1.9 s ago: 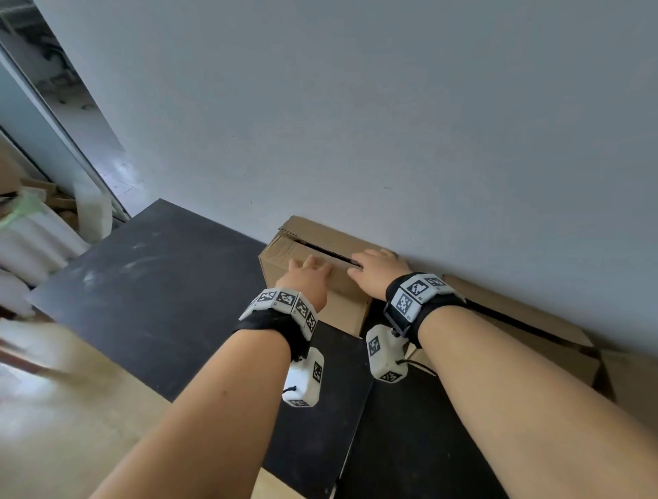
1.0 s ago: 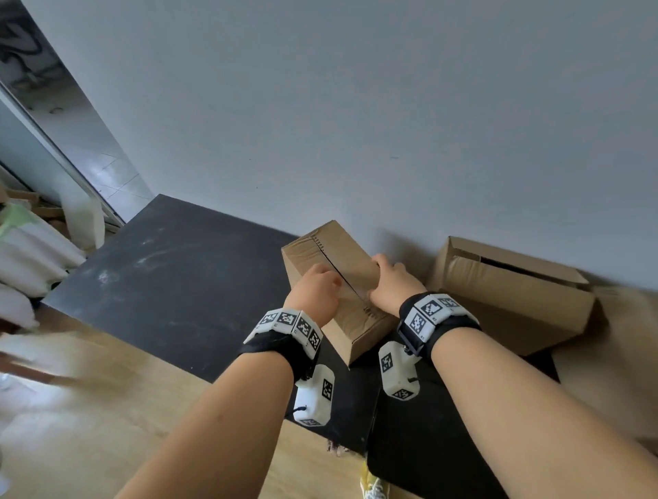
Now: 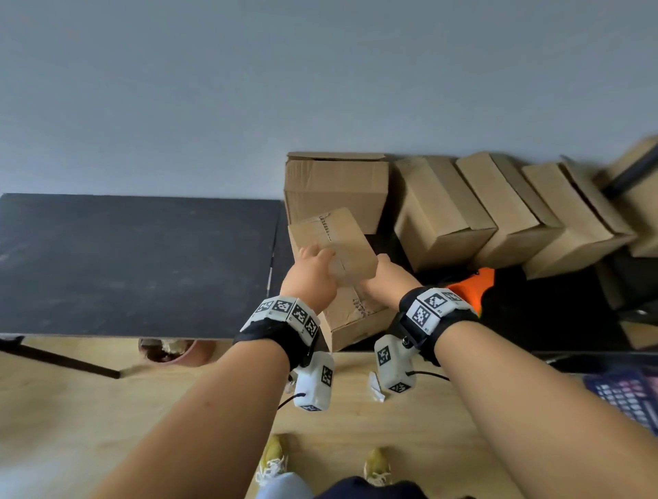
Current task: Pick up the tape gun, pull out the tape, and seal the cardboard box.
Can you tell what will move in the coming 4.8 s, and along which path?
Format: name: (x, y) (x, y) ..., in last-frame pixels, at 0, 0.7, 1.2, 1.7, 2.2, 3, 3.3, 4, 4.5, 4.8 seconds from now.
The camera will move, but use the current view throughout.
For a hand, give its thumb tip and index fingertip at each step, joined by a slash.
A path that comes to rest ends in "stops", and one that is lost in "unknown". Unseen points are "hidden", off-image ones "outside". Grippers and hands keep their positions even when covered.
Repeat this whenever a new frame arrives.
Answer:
small brown cardboard box: (341, 274) (393, 280) (395, 276) (395, 274) (396, 273) (404, 287) (394, 283) (367, 286) stops
orange and purple tape gun: (471, 290) (463, 290) (452, 306) (456, 297) (456, 294) (447, 261) (416, 233) (383, 243) (388, 250) (384, 247)
left hand: (325, 273)/(332, 246) (379, 285)/(378, 263) (377, 286)/(380, 260) (379, 285)/(379, 259) (381, 282)/(381, 260) (379, 282)/(390, 262) (371, 275)/(383, 260) (345, 253)/(342, 236) (379, 252)/(365, 219) (375, 249)/(361, 220)
right hand: (358, 280)/(373, 266) (451, 304)/(451, 295) (436, 305)/(449, 311) (439, 287)/(453, 312) (436, 303)/(449, 316) (455, 238)/(465, 256) (419, 212)/(425, 236) (382, 222)/(393, 241) (381, 225)/(390, 247) (373, 231)/(384, 254)

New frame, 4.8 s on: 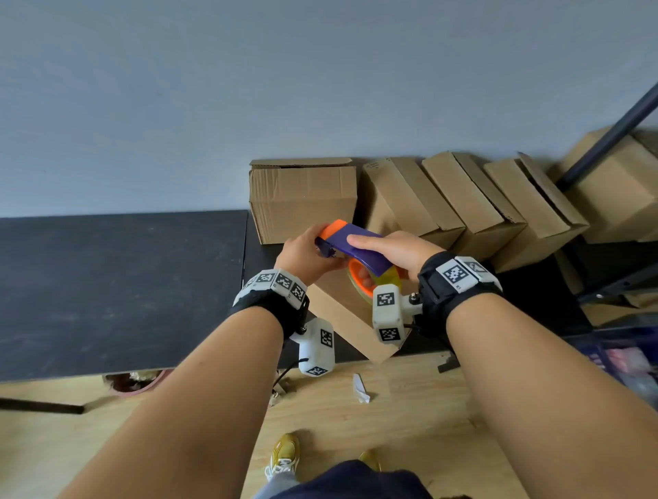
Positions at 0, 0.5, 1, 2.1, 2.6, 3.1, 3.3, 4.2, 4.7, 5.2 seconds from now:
small brown cardboard box: (350, 300) (355, 296) (358, 299) (354, 293) (354, 293) (354, 293) (354, 293) (354, 293) (354, 293) (357, 286)
orange and purple tape gun: (359, 254) (369, 228) (372, 215) (363, 237) (354, 248) (350, 250) (353, 243) (384, 269) stops
left hand: (350, 259)/(334, 229) (352, 254)/(328, 230) (374, 267)/(351, 221) (300, 238)/(315, 235) (314, 217)/(321, 234) (305, 222)/(303, 225) (310, 210)/(306, 219) (304, 222)/(304, 235) (307, 230)/(305, 238) (297, 231)/(292, 225)
right hand: (347, 242)/(359, 264) (363, 214)/(371, 241) (375, 191)/(373, 230) (356, 224)/(362, 249) (345, 244)/(357, 260) (340, 245)/(353, 258) (344, 233)/(357, 248) (370, 259)/(385, 274) (365, 258)/(382, 273) (363, 256)/(381, 270)

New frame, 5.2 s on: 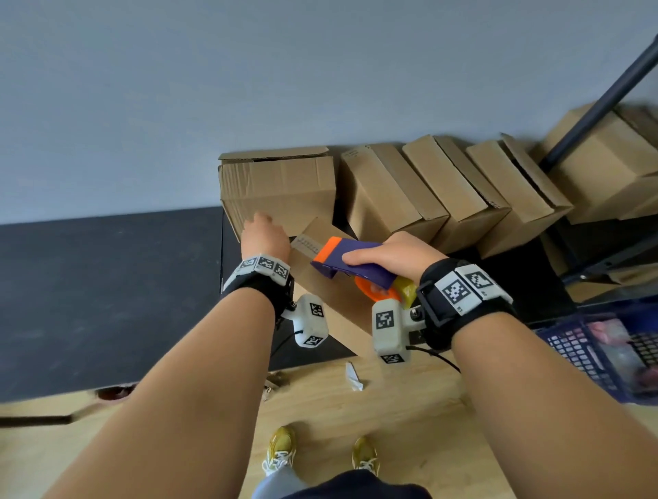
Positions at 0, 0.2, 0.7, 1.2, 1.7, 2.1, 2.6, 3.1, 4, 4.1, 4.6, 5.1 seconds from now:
small brown cardboard box: (337, 286) (337, 290) (342, 293) (365, 303) (359, 295) (378, 300) (395, 308) (401, 307) (403, 311) (405, 311) (407, 310) (414, 312)
orange and purple tape gun: (360, 266) (360, 264) (384, 274) (423, 302) (425, 309) (466, 336) (474, 344) (486, 356) (473, 351) (473, 352) (482, 359) (474, 366)
left hand: (273, 229)/(268, 222) (295, 245)/(306, 238) (291, 262)/(300, 232) (317, 269)/(320, 237) (349, 274)/(348, 250) (350, 275)/(348, 250) (390, 285)/(377, 259) (393, 287)/(375, 259) (394, 301)/(386, 277) (400, 303)/(396, 285) (412, 303)/(411, 274) (415, 302)/(411, 275)
right hand: (341, 255)/(362, 268) (340, 251)/(362, 261) (366, 266)/(383, 272) (407, 297)/(424, 298) (408, 304)/(423, 318) (452, 335)/(461, 342) (461, 341)/(466, 353) (476, 356)/(486, 371) (461, 351)/(466, 358) (461, 350)/(465, 359) (475, 357)/(481, 376) (464, 357)/(480, 375)

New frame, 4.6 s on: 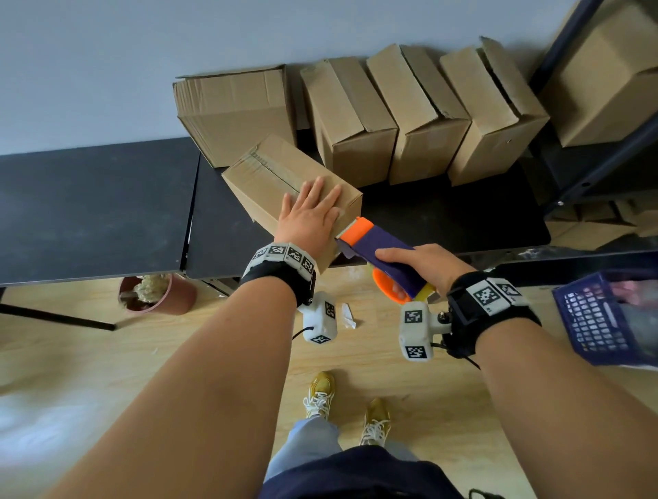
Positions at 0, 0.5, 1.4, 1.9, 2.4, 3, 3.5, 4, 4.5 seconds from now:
small brown cardboard box: (292, 197) (294, 197) (295, 194) (294, 192) (287, 200) (278, 207) (264, 193) (264, 194) (265, 199)
orange and purple tape gun: (385, 257) (381, 266) (374, 255) (390, 266) (394, 255) (332, 186) (300, 162) stops
left hand: (332, 208)/(338, 182) (335, 207)/(338, 183) (344, 214)/(338, 184) (342, 217)/(338, 181) (338, 212)/(330, 178) (251, 201)/(246, 173) (224, 169)/(229, 166) (227, 159)/(237, 182) (218, 171)/(214, 163)
right hand: (373, 252)/(385, 275) (370, 256)/(388, 276) (355, 245)/(377, 255) (369, 253)/(387, 270) (382, 240)/(394, 258) (316, 180)/(334, 206) (285, 174)/(308, 189) (284, 174)/(305, 192) (291, 163)/(314, 186)

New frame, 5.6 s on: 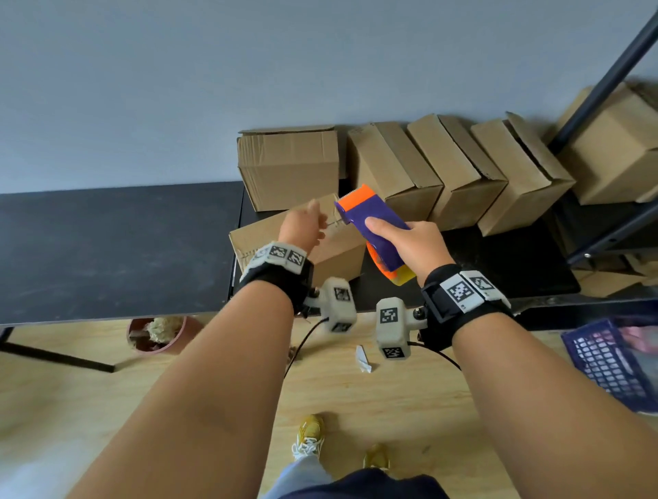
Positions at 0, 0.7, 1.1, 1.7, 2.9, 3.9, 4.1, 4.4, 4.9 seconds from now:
orange and purple tape gun: (375, 231) (397, 249) (429, 266) (417, 254) (379, 248) (409, 281) (412, 290) (396, 280) (390, 264)
left hand: (314, 204)/(328, 226) (338, 222)/(353, 231) (341, 206)/(340, 215) (334, 172)/(331, 188) (323, 193)/(323, 185) (349, 217)/(342, 195) stops
right hand: (366, 222)/(373, 242) (379, 230)/(386, 250) (395, 243)/(406, 268) (397, 238)/(407, 267) (379, 249)/(390, 275) (393, 273)/(398, 299) (397, 283)/(404, 312) (379, 268)/(395, 291) (385, 256)/(389, 271)

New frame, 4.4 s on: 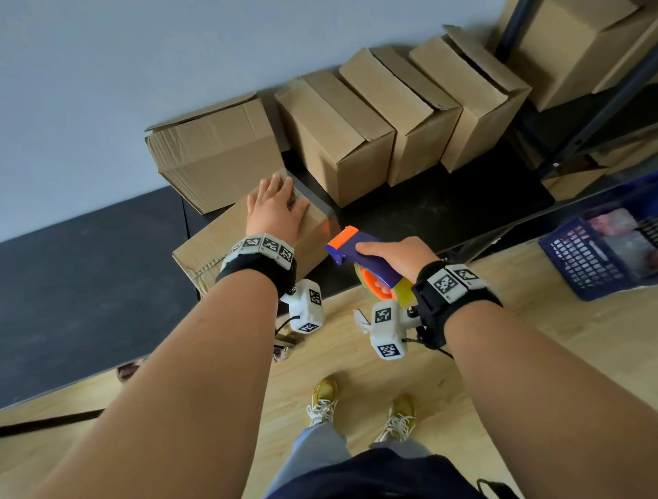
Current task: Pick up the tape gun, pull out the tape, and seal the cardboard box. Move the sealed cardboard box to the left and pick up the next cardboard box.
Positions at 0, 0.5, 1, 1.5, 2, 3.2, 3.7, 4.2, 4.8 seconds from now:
small brown cardboard box: (253, 243) (251, 238) (254, 239) (248, 229) (248, 239) (266, 252) stops
orange and purple tape gun: (369, 263) (358, 247) (373, 229) (367, 213) (351, 208) stops
left hand: (302, 196)/(287, 174) (304, 196)/(289, 173) (303, 195)/(288, 176) (302, 196)/(287, 179) (267, 202)/(277, 176) (255, 194)/(250, 183) (255, 198)/(263, 199) (282, 194)/(286, 191) (282, 200)/(285, 200)
right hand: (349, 246)/(374, 262) (353, 230)/(362, 245) (374, 233)/(381, 239) (362, 245)/(376, 237) (333, 202)/(337, 206) (320, 201)/(316, 174) (319, 199)/(310, 193) (319, 197)/(307, 191) (304, 194)/(313, 190)

